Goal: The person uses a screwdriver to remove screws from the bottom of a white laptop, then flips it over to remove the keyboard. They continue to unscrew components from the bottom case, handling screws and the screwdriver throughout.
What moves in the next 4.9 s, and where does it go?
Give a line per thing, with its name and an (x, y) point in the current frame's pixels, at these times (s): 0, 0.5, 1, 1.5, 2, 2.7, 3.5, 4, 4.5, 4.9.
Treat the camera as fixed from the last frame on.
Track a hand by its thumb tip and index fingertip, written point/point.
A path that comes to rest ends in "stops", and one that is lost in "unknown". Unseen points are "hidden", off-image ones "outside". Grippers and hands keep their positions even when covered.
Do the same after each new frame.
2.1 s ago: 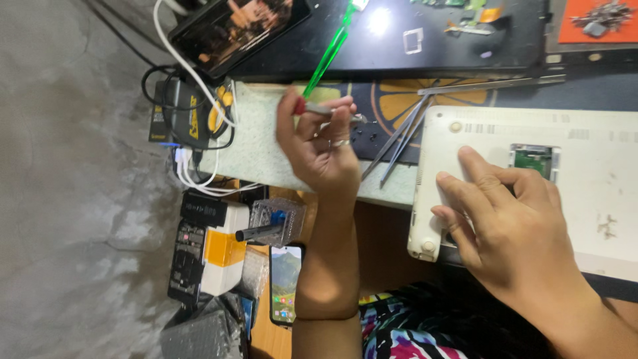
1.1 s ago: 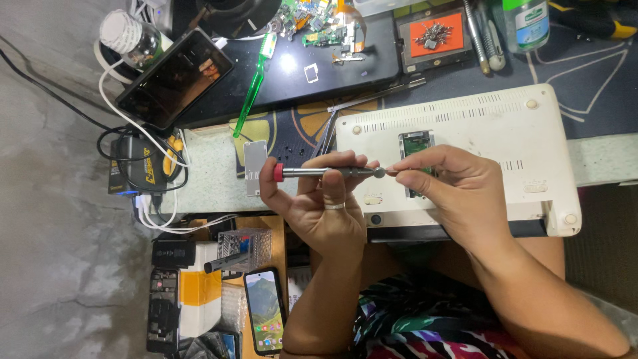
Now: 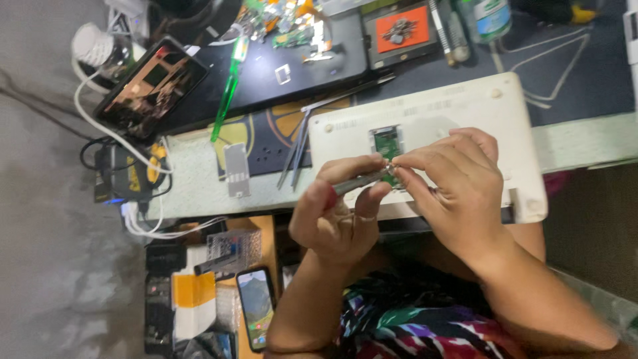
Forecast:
silver screwdriver with red cap: (354, 183) (505, 37) (506, 34) (500, 47) hidden hidden hidden hidden hidden hidden
left hand: (384, 188)/(318, 181) (506, 69)/outside (507, 64)/outside (504, 70)/(512, 2) (491, 71)/(520, 15) (493, 74)/(510, 17) (505, 59)/outside (510, 64)/outside (509, 67)/outside (512, 59)/outside
right hand: (396, 168)/(400, 162) (494, 102)/(511, 90) (517, 85)/(508, 77) (510, 98)/(494, 79) (506, 88)/(499, 78) (495, 95)/(495, 76) stops

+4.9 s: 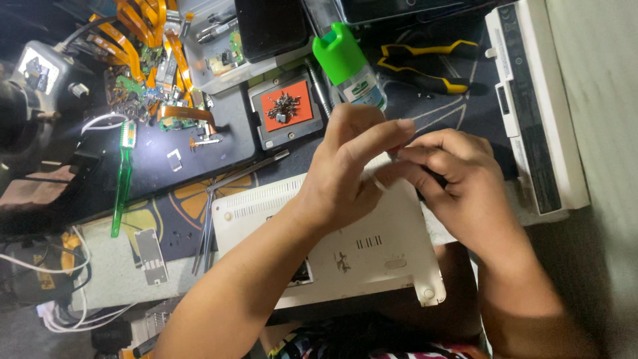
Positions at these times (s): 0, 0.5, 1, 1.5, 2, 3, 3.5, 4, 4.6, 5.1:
silver screwdriver with red cap: hidden hidden hidden hidden hidden (101, 279) (120, 263) (103, 293) outside (181, 352)
tiny black screw: hidden hidden hidden hidden hidden hidden hidden hidden outside (243, 335)
left hand: (404, 160)/(403, 119) (394, 156)/(403, 118) (403, 162)/(404, 121) (401, 153)/(398, 123) (395, 156)/(395, 132) (123, 266)/(57, 298) (140, 254)/(76, 268) (120, 286)/(55, 305) outside (215, 346)/(127, 350)

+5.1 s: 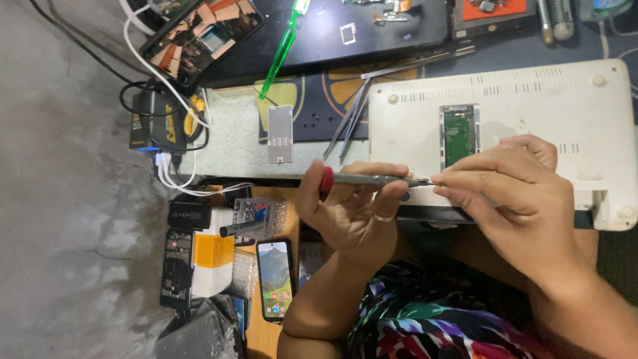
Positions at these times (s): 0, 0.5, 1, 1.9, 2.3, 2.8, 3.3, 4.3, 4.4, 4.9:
silver screwdriver with red cap: (369, 181) (363, 172) (329, 193) (344, 213) (351, 219) (353, 226) (354, 225) (354, 231) (350, 227) (347, 214)
tiny black screw: (431, 182) (422, 174) (362, 190) hidden hidden hidden hidden hidden hidden hidden
left hand: (398, 187)/(323, 163) (387, 183)/(314, 160) (349, 197)/(300, 170) (360, 215)/(330, 192) (365, 218)/(350, 215) (370, 224)/(357, 219) (372, 227)/(357, 226) (363, 231)/(358, 227) (370, 226)/(361, 221) (367, 223)/(340, 204)
right hand: (442, 191)/(442, 180) (424, 190)/(425, 159) (410, 187)/(393, 167) (406, 188)/(396, 169) (405, 214)/(397, 202) (389, 228)/(375, 233) (389, 229)/(373, 227) (391, 232)/(369, 229) stops

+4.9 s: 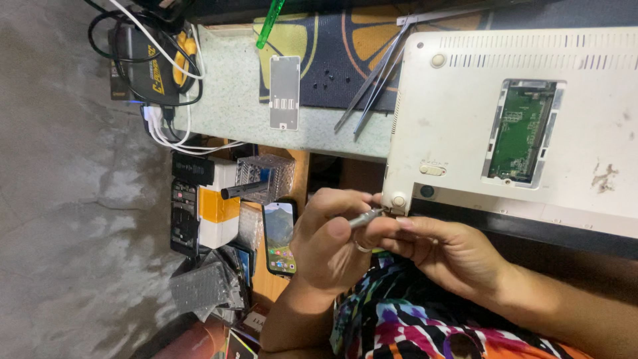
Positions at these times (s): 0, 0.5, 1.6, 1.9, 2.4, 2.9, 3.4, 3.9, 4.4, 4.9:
silver screwdriver with red cap: (362, 219) (369, 229) (370, 231) (375, 235) (370, 241) (365, 232) (370, 249) (370, 230) (367, 243) (371, 238)
left hand: (386, 225)/(354, 215) (385, 235)/(373, 224) (375, 243)/(363, 231) (387, 251)/(368, 242) (386, 259)/(376, 254) (384, 255)/(372, 242) (383, 267)/(379, 260) (387, 248)/(368, 241) (386, 260)/(383, 251) (375, 236)/(377, 238)
right hand: (410, 218)/(380, 211) (408, 217)/(379, 208) (409, 211)/(375, 206) (411, 206)/(376, 205) stops

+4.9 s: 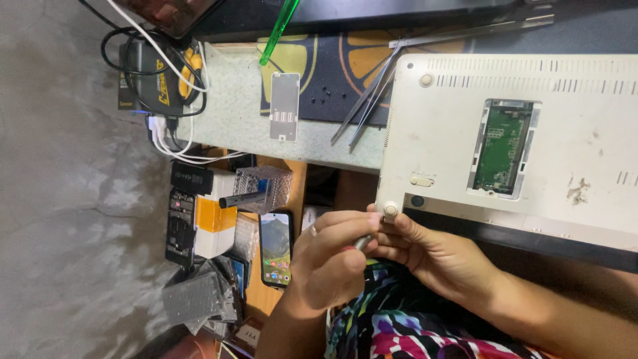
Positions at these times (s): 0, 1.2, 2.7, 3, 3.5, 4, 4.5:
silver screwdriver with red cap: (363, 242) (364, 239) (281, 99) (281, 98) (524, 167) outside outside
tiny black screw: hidden hidden hidden (350, 92) outside outside hidden
left hand: (368, 241)/(368, 242) (371, 241)/(365, 246) (295, 99)/(242, 92) (291, 96)/(216, 90) (533, 171)/(431, 111) outside/(536, 144) outside
right hand: (403, 213)/(369, 214) (403, 210)/(369, 212) (409, 210)/(368, 211) (396, 243)/(352, 258) (629, 218)/outside outside outside

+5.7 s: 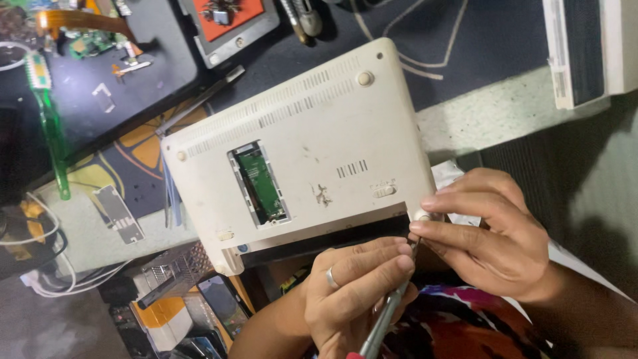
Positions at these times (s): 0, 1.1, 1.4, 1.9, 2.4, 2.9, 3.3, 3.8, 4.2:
silver screwdriver with red cap: (386, 314) (417, 317) (423, 320) (405, 290) (445, 293) (458, 297) (453, 293) (451, 293) (460, 296)
left hand: (419, 282)/(400, 259) (440, 276)/(421, 259) (435, 277)/(422, 264) (439, 269)/(423, 258) (449, 321)/(463, 326) (502, 315)/(519, 347) (456, 280)/(482, 337) (456, 288)/(480, 322) (459, 288)/(494, 341)
right hand: (417, 241)/(417, 221) (422, 238)/(436, 221) (423, 236)/(434, 220) (416, 239)/(431, 224) (427, 236)/(436, 222) (424, 237)/(435, 223) (441, 244)/(455, 227) (437, 258)/(449, 220) (426, 269)/(449, 222)

